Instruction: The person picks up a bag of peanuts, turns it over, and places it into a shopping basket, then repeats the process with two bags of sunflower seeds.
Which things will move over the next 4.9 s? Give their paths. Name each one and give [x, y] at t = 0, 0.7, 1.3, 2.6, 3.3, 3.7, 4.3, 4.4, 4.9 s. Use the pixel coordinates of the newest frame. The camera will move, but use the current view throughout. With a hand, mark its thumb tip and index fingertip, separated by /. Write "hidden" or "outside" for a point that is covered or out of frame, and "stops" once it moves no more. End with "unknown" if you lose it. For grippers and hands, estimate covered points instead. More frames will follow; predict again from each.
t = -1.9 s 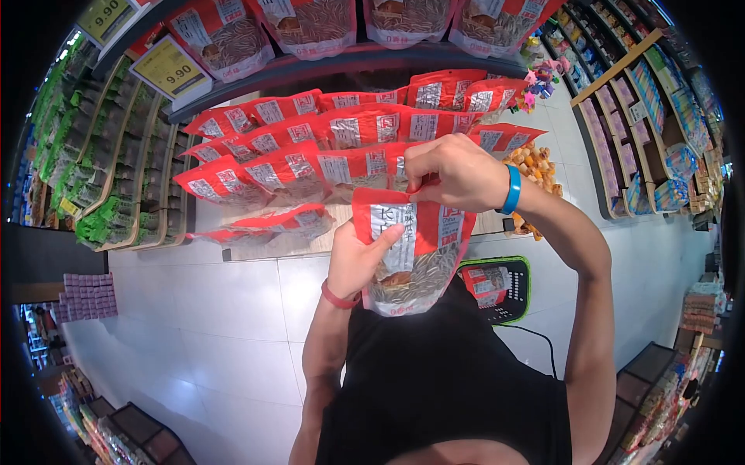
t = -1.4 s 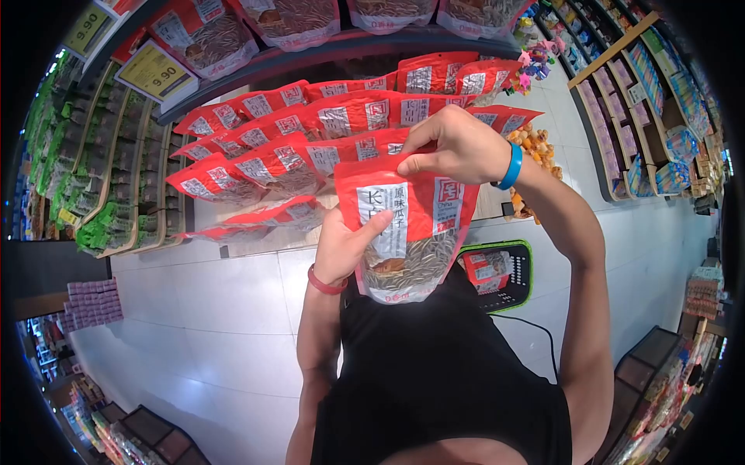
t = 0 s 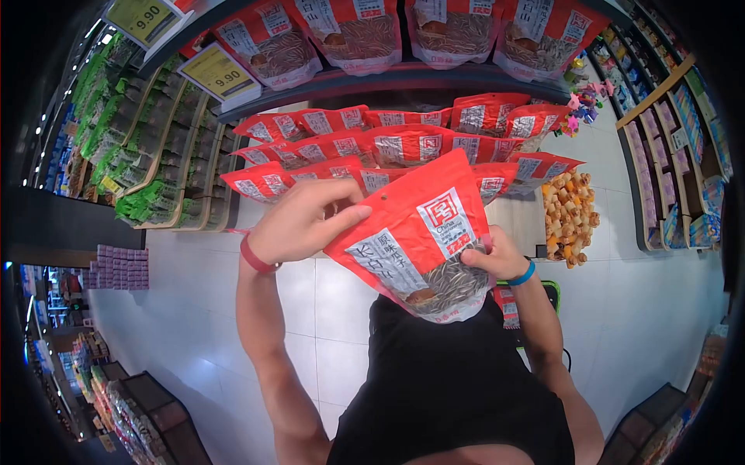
red bag of sunflower seeds: [421, 241] [433, 241] [429, 237] [438, 234] [449, 217] [463, 213] [478, 205] [479, 201] [469, 207]
left hand: [367, 212]/[355, 209] [399, 226]/[379, 230] [402, 215]/[409, 211] [409, 210]/[416, 209] [429, 181]/[426, 188] [439, 190]/[433, 182] [443, 167]/[439, 165] [442, 154]/[438, 144] [452, 176]/[448, 161]
right hand: [465, 258]/[449, 241] [468, 253]/[453, 246] [468, 247]/[450, 240] [474, 237]/[465, 242] [485, 222]/[472, 226] [492, 223]/[481, 227] [503, 220]/[491, 221] [505, 218]/[493, 220] [497, 225]/[485, 228]

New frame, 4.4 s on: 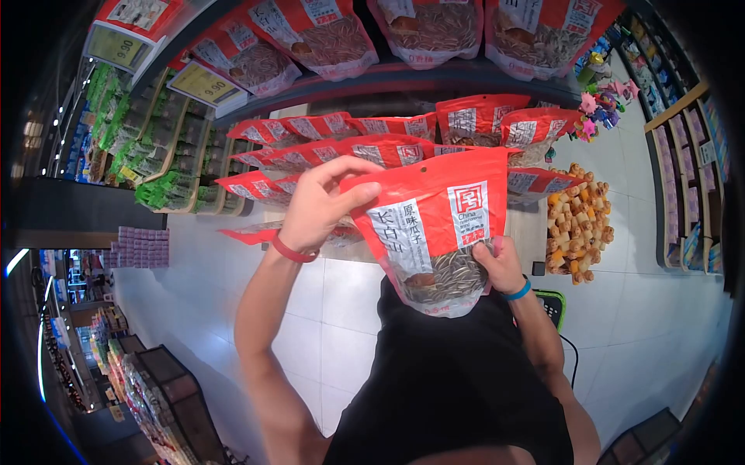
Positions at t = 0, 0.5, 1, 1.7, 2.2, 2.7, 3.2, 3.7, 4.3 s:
red bag of sunflower seeds: [433, 232] [422, 238] [424, 246] [427, 245] [422, 245] [420, 245] [422, 244] [420, 248] [431, 259]
left hand: [376, 189]/[379, 174] [391, 211]/[393, 191] [388, 214]/[388, 200] [392, 204]/[394, 200] [384, 212]/[388, 206] [382, 211]/[388, 198] [377, 212]/[385, 199] [410, 230]/[409, 215] [431, 234]/[430, 217]
right hand: [473, 247]/[462, 246] [460, 255]/[450, 255] [459, 257]/[452, 260] [464, 255]/[454, 261] [459, 254]/[454, 263] [460, 255]/[452, 262] [463, 255]/[454, 260] [461, 217]/[467, 183] [454, 250]/[479, 244]

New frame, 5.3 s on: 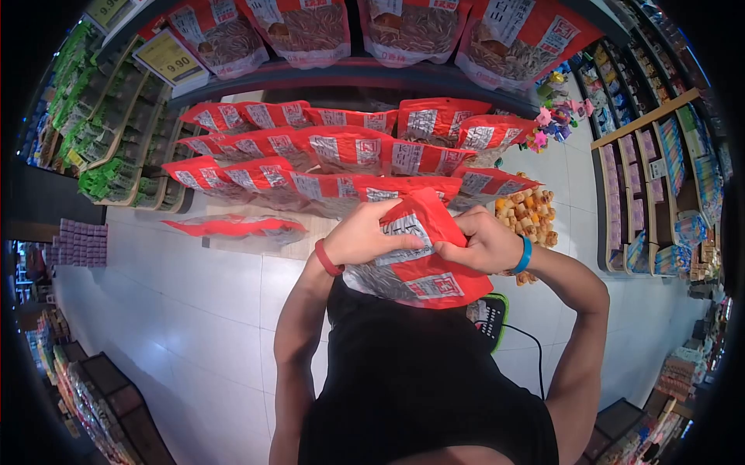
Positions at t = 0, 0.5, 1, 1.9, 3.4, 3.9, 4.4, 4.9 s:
red bag of sunflower seeds: [417, 258] [411, 256] [411, 257] [417, 262] [407, 267] [402, 268] [395, 269] [386, 270]
left hand: [420, 244]/[420, 212] [424, 246]/[415, 214] [428, 248]/[413, 222] [440, 257]/[426, 232] unknown
right hand: [441, 248]/[448, 249] [439, 246]/[452, 244] [442, 250]/[455, 250] [447, 236]/[448, 236] [436, 239]/[429, 235] [436, 248]/[431, 245] [418, 242]/[412, 234] [408, 241]/[402, 235]

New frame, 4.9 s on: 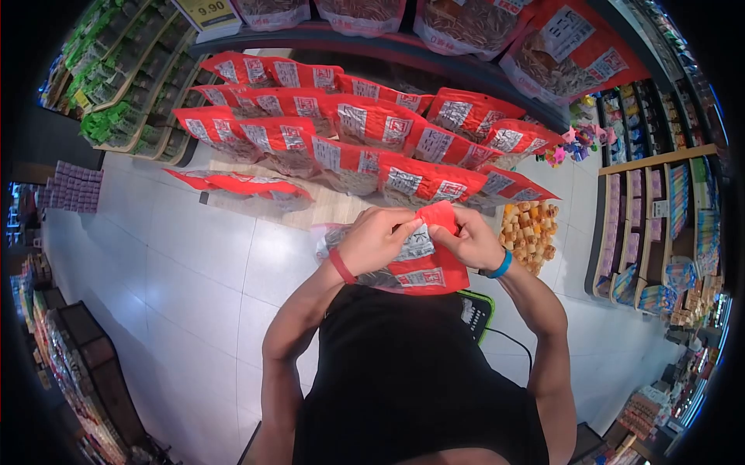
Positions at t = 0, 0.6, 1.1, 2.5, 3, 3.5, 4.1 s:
red bag of sunflower seeds: [404, 255] [401, 255] [399, 255] [321, 308] [369, 338] [459, 362] [509, 395]
left hand: [420, 221]/[411, 226] [417, 220]/[419, 216] [419, 219]/[418, 216] [270, 254]/[264, 240] [319, 307]/[332, 285] [409, 343]/[419, 319] [475, 377]/[481, 360]
right hand: [431, 228]/[425, 222] [434, 216]/[422, 215] [433, 218]/[423, 216] [353, 333]/[354, 322] [412, 369]/[413, 354] [456, 393]/[447, 361] [492, 411]/[499, 399]

